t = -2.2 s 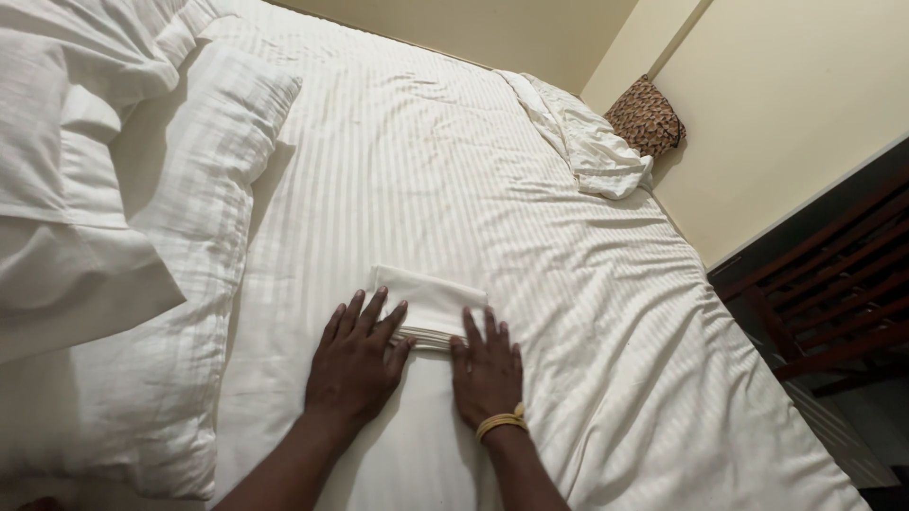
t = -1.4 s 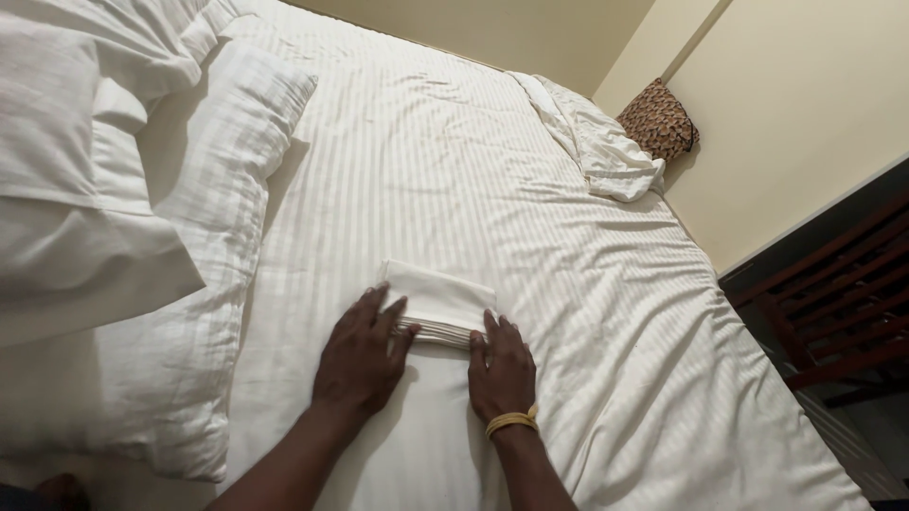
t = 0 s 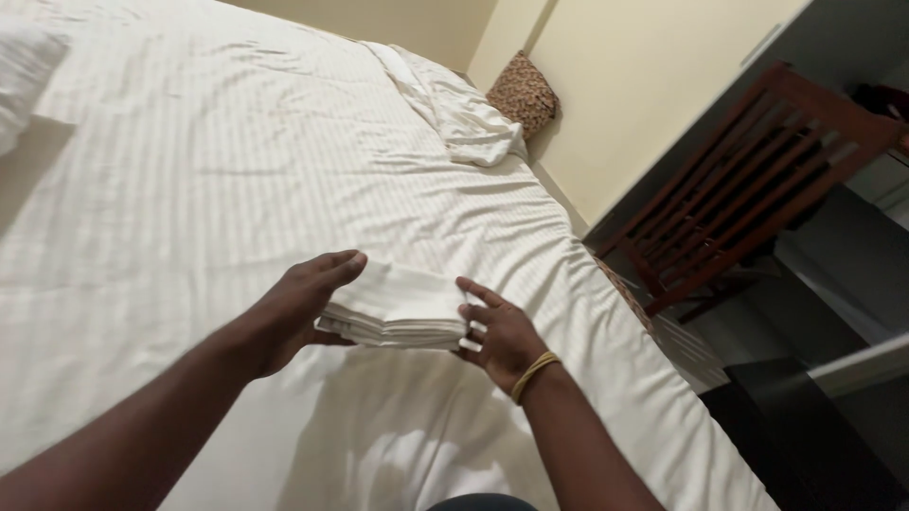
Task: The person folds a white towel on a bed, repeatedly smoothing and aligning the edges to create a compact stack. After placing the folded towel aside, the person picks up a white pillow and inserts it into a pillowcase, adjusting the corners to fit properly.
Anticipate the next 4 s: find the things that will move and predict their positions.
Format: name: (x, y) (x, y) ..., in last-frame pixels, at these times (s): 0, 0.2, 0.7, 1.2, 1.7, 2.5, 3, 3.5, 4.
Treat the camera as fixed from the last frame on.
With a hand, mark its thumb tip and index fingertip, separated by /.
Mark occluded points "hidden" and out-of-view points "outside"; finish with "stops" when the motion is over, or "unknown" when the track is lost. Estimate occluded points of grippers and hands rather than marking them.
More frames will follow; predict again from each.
folded white towel: (399, 305) (474, 320) (565, 369) (554, 370) (548, 364) (546, 354) (534, 365) (532, 364) (537, 369)
left hand: (366, 253)/(346, 258) (444, 276)/(438, 288) (533, 375)/(517, 332) (543, 383)/(514, 321) (545, 388)/(526, 325) (524, 401)/(534, 373) (534, 420)/(533, 359) (537, 390)/(515, 324) (552, 406)/(520, 326)
right hand: (461, 308)/(457, 283) (529, 319)/(521, 298) (600, 380)/(596, 352) (590, 374)/(587, 349) (570, 379)/(576, 343) (576, 345)/(579, 313) (548, 370)/(546, 337) (543, 367)/(539, 332) (548, 367)/(550, 333)

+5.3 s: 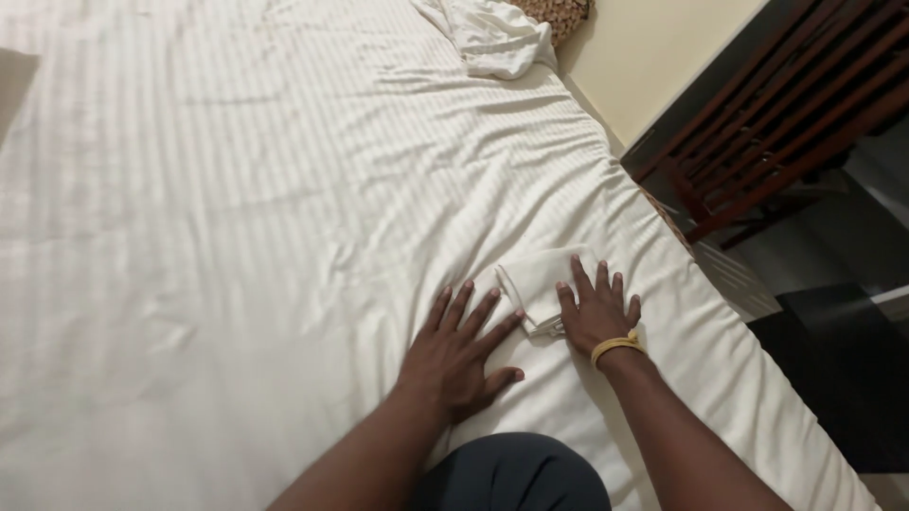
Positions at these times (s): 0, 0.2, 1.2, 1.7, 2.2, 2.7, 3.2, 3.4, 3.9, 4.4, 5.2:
folded white towel: (545, 288) (540, 286) (515, 290) stops
white pillowcase: hidden hidden outside outside outside hidden hidden hidden outside outside (135, 193)
white pillow: hidden hidden outside outside outside hidden hidden hidden outside outside (135, 193)
left hand: (524, 373)/(521, 308) (489, 367)/(494, 305) (36, 91)/outside unknown
right hand: (559, 287)/(575, 257) (527, 279)/(548, 249) (232, 182)/(254, 120) outside unknown

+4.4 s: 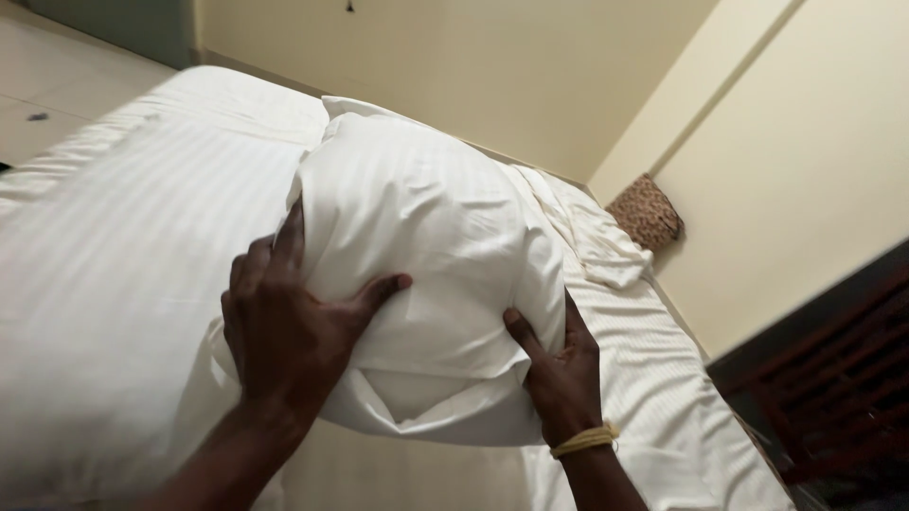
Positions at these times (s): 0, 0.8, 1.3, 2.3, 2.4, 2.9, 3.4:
white pillowcase: (426, 263) (455, 359) (442, 375) (438, 329) (437, 313) stops
white pillow: (426, 263) (455, 359) (442, 375) (438, 329) (437, 317) (436, 324) (433, 323)
left hand: (407, 286)/(293, 198) (424, 418)/(341, 346) outside/(434, 388) (456, 424)/(431, 313) (458, 399)/(430, 299) (426, 466)/(430, 423) (408, 458)/(399, 443)
right hand: (505, 316)/(530, 282) (518, 438)/(551, 398) (486, 481)/(530, 430) (464, 431)/(464, 396) (459, 416)/(459, 380) (432, 484)/(433, 438) (427, 439)/(430, 421)

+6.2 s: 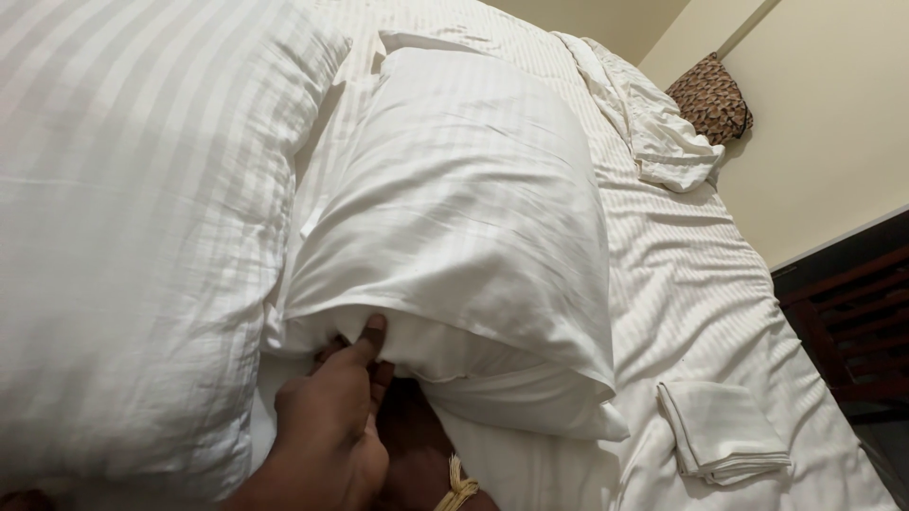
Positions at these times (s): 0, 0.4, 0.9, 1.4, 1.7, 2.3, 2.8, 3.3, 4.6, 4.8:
white pillowcase: (469, 220) (471, 222) (469, 210) (468, 217) (458, 202) (471, 214) (477, 178) (481, 173) (487, 183) (482, 183)
white pillow: (433, 348) (436, 351) (443, 347) (440, 356) (452, 353) (458, 369) (457, 301) (424, 291) (426, 310) (422, 311)
left hand: (378, 325)/(352, 339) (372, 315)/(345, 329) (410, 313)/(394, 342) (406, 315)/(349, 327) (436, 318)/(319, 306) (424, 330)/(341, 333) (425, 263)/(389, 268) (534, 313)/(519, 327) (556, 333)/(556, 335) (556, 328)/(553, 332)

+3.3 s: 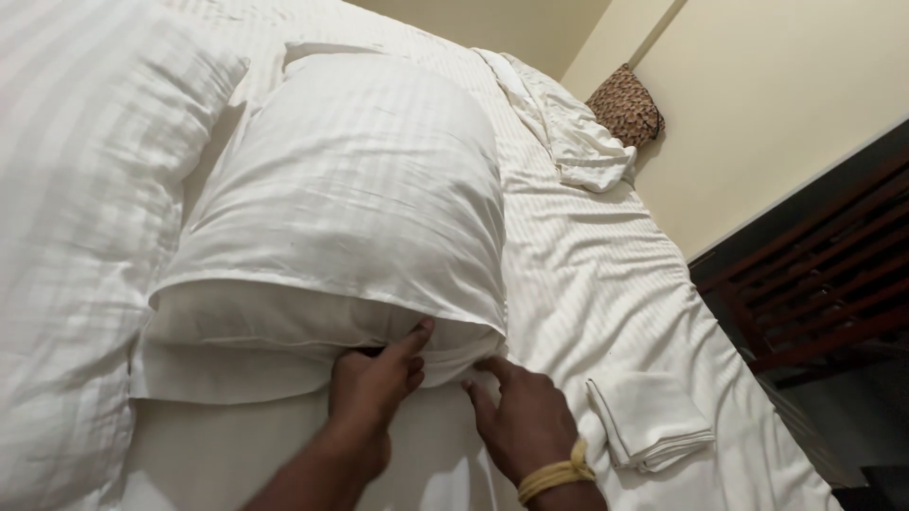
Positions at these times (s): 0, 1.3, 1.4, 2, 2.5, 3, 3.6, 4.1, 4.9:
white pillowcase: (362, 192) (380, 201) (375, 201) (373, 200) (368, 198) (360, 201) (351, 207) (367, 193) (356, 170)
white pillow: (313, 319) (326, 339) (321, 340) (319, 338) (316, 346) (352, 354) (338, 360) (341, 346) (292, 311)
left hand: (428, 328)/(422, 345) (460, 346)/(466, 348) (458, 341)/(462, 345) (462, 338)/(451, 361) (468, 353)/(461, 385) (315, 413)/(294, 328) (302, 420)/(286, 300) (235, 374)/(259, 265) (264, 366)/(225, 221)
right hand: (466, 380)/(484, 363) (485, 377)/(498, 368) (489, 379)/(500, 366) (493, 366)/(501, 362) (510, 335)/(506, 356) (452, 365)/(500, 311) (411, 393)/(413, 358) (410, 401)/(436, 329) (265, 372)/(306, 267)

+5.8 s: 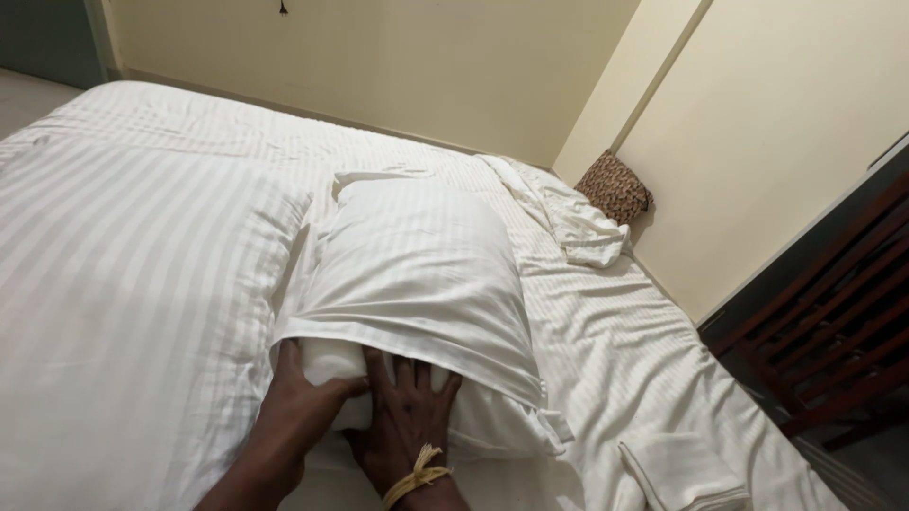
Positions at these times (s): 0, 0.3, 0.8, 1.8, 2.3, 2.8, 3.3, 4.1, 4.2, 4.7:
white pillowcase: (419, 273) (424, 284) (427, 281) (437, 271) (431, 276) (444, 276) (441, 274) (444, 269) (438, 265) (451, 267)
white pillow: (348, 369) (360, 390) (372, 378) (393, 389) (394, 395) (399, 390) (393, 395) (427, 391) (417, 392) (457, 378)
left hand: (364, 376)/(303, 340) (366, 376)/(322, 337) (385, 378)/(340, 323) (435, 434)/(453, 362) (523, 442)/(541, 388) (524, 419)/(533, 384) (533, 429)/(531, 401) (406, 327)/(331, 292) (399, 327)/(319, 298) (432, 324)/(341, 308)
right hand: (349, 438)/(369, 333) (370, 430)/(376, 347) (400, 425)/(391, 358) (490, 420)/(536, 375) (526, 430)/(542, 368) (531, 401)/(539, 366) (528, 419)/(520, 381) (515, 398)/(492, 399) (493, 395)/(473, 396) (444, 363)/(494, 375)

